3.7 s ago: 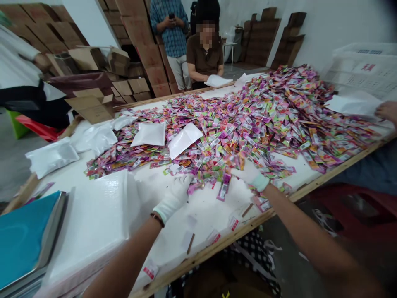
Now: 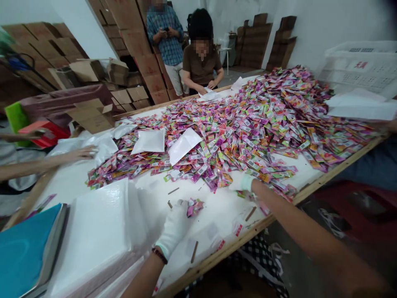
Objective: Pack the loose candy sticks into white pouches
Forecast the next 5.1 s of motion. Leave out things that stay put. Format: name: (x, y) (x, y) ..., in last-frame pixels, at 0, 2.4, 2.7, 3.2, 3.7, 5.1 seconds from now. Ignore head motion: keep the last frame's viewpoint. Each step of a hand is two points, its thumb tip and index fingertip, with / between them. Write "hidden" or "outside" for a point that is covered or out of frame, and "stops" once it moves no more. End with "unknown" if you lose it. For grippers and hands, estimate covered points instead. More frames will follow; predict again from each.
white bubble pouch: (96, 232) (98, 236) (118, 228) (174, 204) (172, 200) (169, 201)
bunch of colorful wrapped candy sticks: (194, 207) (213, 208) (214, 211) (209, 220) (206, 210) (214, 220)
left hand: (190, 213)/(188, 210) (87, 279)/(99, 257) (135, 247)/(137, 238) (199, 209)/(203, 214) (196, 204)/(199, 206) (208, 214)/(212, 210)
right hand: (218, 174)/(218, 170) (210, 213)/(211, 216) (210, 220)/(208, 209) (216, 227)/(209, 209) (207, 221)/(205, 209) (209, 213)/(205, 201)

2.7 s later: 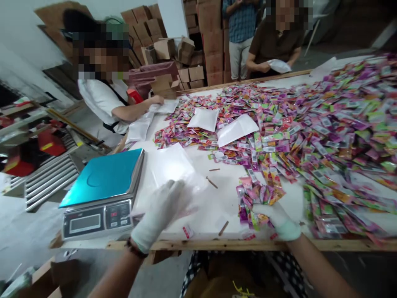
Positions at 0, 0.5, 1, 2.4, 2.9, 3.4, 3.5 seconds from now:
white bubble pouch: (177, 176) (216, 178) (216, 173) (213, 173) (215, 168) (243, 130) (246, 130)
bunch of colorful wrapped candy sticks: (257, 200) (244, 206) (244, 195) (251, 208) (255, 176) (267, 145) (257, 146)
left hand: (184, 196)/(185, 190) (237, 192)/(240, 198) (237, 186)/(238, 189) (247, 200)/(252, 198) (241, 167)/(237, 174) (239, 146)/(227, 158) (238, 142)/(225, 155)
right hand: (251, 206)/(249, 196) (251, 215)/(247, 196) (242, 205)/(243, 194) (247, 199)/(245, 188) unknown

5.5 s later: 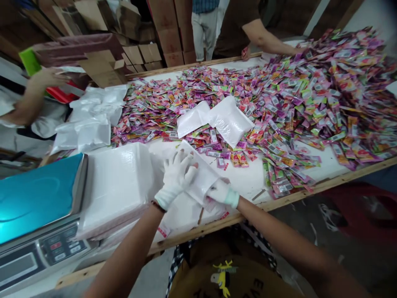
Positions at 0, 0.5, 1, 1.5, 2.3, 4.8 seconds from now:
white bubble pouch: (197, 174) (193, 170) (194, 169) (193, 166) (197, 166) (148, 86)
left hand: (197, 168)/(196, 158) (199, 167)/(202, 158) (207, 176)/(212, 165) (210, 177)/(215, 170) (189, 206)/(191, 201) (203, 132)/(199, 123)

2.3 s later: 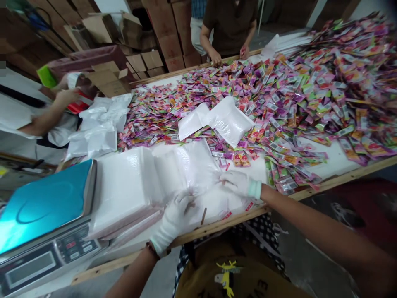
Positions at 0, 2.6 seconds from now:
white bubble pouch: (198, 167) (148, 93)
left hand: (191, 206)/(194, 202) (204, 134)/(199, 125)
right hand: (223, 183)/(220, 183) (234, 148)/(238, 139)

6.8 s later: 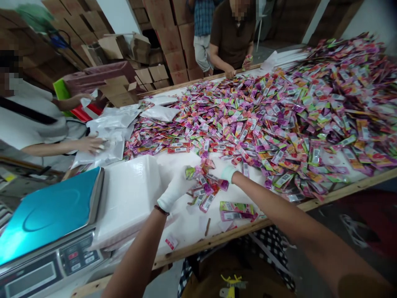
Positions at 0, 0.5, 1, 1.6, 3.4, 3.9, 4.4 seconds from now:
bunch of colorful wrapped candy sticks: (197, 175) (195, 173) (205, 187) (197, 183) (219, 195) (189, 172) (215, 190)
left hand: (195, 179)/(193, 171) (188, 179)/(190, 174) (204, 189)/(205, 185) (199, 190)/(196, 184) (218, 199)/(217, 194) (195, 179)/(193, 176) (211, 190)/(214, 187)
right hand: (210, 172)/(210, 167) (218, 170)/(216, 166) (196, 177)/(198, 171) (217, 194)/(210, 193) unknown

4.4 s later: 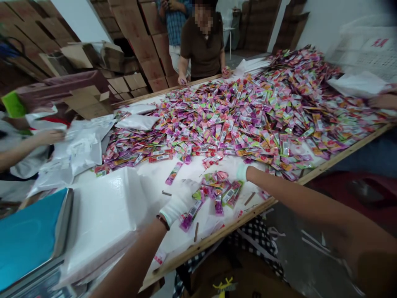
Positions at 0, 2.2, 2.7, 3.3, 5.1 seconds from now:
bunch of colorful wrapped candy sticks: (201, 194) (181, 182) (207, 191) (204, 195) (211, 191)
left hand: (197, 195)/(199, 191) (188, 178)/(186, 178) (207, 187)/(208, 181) (167, 200)/(169, 190) unknown
right hand: (225, 176)/(219, 174) (225, 202)/(224, 201) (200, 200)/(195, 189) (198, 204)/(199, 204) (218, 198)/(216, 179)

